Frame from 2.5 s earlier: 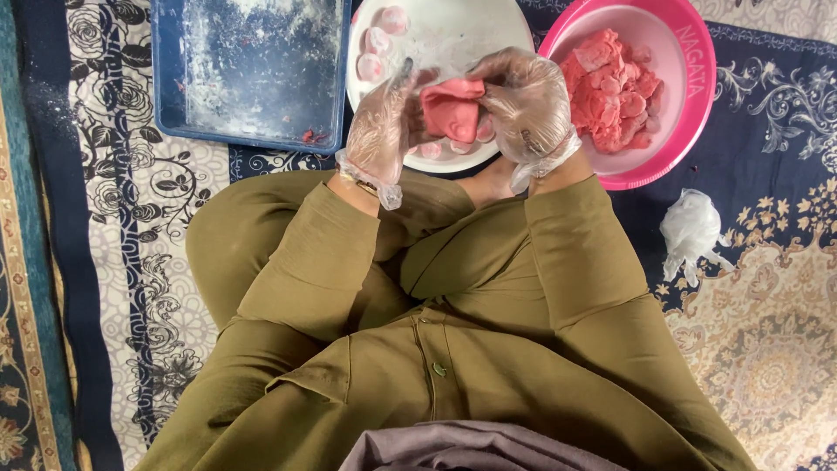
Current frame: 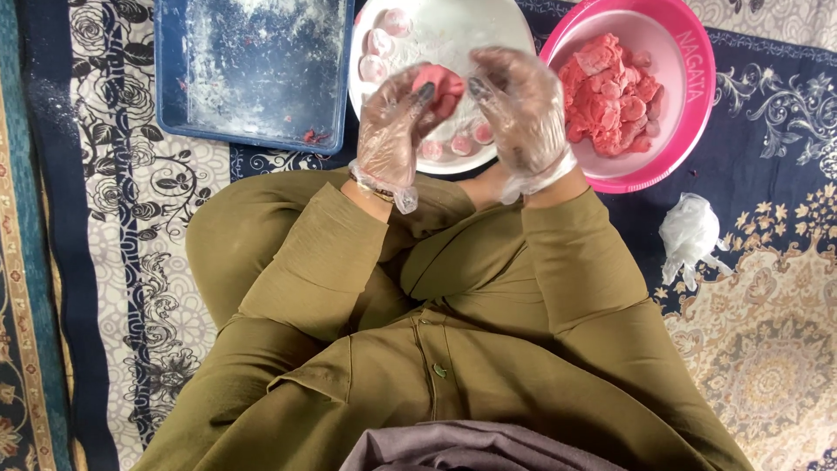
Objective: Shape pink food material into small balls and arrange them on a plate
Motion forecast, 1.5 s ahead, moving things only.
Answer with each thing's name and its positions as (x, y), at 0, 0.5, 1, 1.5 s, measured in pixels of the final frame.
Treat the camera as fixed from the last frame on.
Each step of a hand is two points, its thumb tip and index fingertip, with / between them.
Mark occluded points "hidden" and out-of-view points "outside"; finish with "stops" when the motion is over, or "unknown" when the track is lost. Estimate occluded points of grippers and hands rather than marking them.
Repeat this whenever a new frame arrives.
piece of pink dough: (438, 92) (449, 106) (450, 99) (450, 96)
left hand: (431, 87)/(436, 76) (443, 102)/(443, 113) (441, 102)/(439, 97) (445, 94)/(432, 68)
right hand: (475, 124)/(468, 67) (461, 95)/(426, 113) (436, 126)/(438, 120) (456, 89)/(463, 106)

